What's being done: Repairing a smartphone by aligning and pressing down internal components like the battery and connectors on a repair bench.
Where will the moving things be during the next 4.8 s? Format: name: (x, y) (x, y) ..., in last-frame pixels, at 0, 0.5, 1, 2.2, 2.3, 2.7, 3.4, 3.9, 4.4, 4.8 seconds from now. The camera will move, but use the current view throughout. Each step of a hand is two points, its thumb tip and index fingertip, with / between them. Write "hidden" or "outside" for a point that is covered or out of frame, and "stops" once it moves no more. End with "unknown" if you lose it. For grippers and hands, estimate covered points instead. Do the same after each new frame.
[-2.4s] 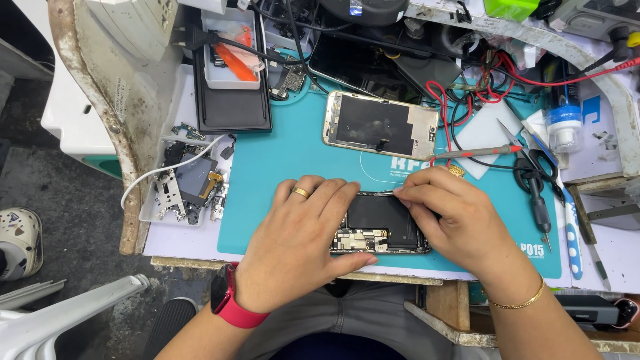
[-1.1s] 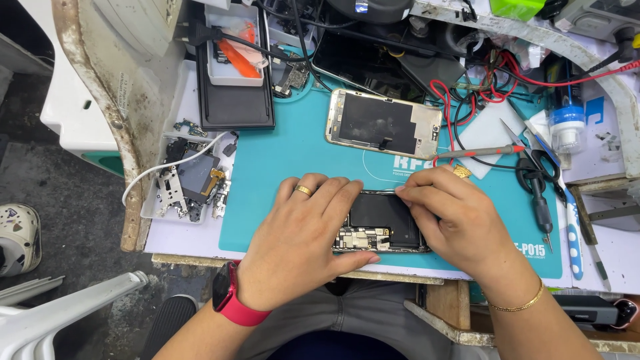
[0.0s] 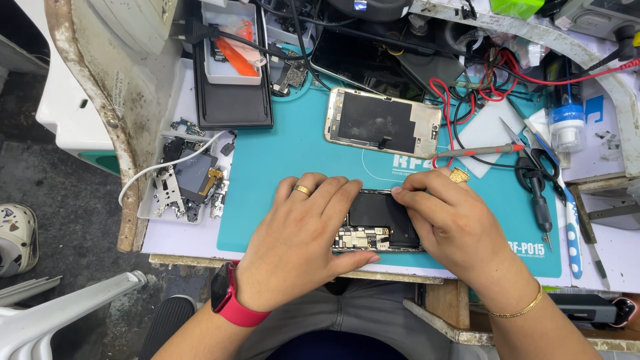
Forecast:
left hand: (378, 259)/(355, 186) (379, 260)/(356, 186) (378, 261)/(354, 186) (379, 260)/(355, 186) (379, 260)/(355, 185) (379, 259)/(355, 188) (380, 264)/(355, 188) (362, 218)/(368, 178) (351, 198)/(389, 182) (350, 196)/(392, 167)

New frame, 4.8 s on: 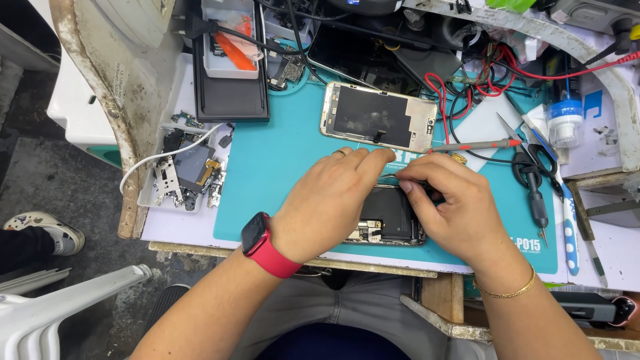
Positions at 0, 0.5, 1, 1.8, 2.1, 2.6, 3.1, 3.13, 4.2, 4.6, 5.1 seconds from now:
left hand: (345, 189)/(387, 160) (354, 181)/(384, 157) (362, 232)/(389, 222) (313, 198)/(313, 169) (316, 200)/(318, 170) (359, 251)/(330, 172) stops
right hand: (406, 180)/(400, 179) (401, 185)/(394, 183) (401, 187)/(391, 183) (404, 185)/(393, 187) (400, 185)/(390, 182) (394, 184)/(387, 179) (402, 186)/(393, 184) stops

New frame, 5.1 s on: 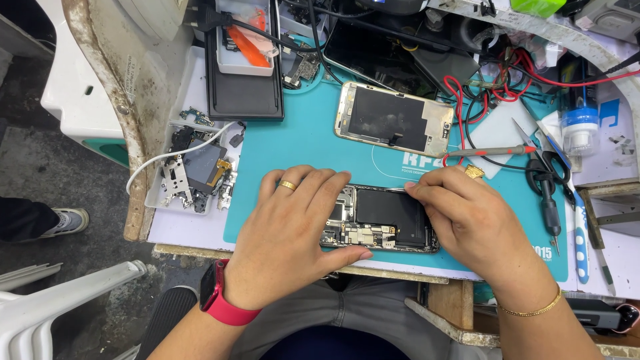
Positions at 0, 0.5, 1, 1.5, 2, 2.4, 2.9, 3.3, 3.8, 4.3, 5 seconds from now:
small thin metal blade: (399, 189) (396, 187) (400, 189) (399, 188) (395, 187) (391, 187) (386, 186) (379, 185) (368, 183) (410, 182) (401, 185)
right hand: (430, 194)/(413, 190) (423, 192)/(407, 187) (425, 194)/(412, 188) (425, 195)/(412, 191) (419, 192)/(405, 188) (416, 192)/(400, 186) (411, 190)/(394, 186) (406, 189)/(389, 185) (395, 187)/(377, 183) (430, 191)/(421, 183) (421, 191)/(410, 187)

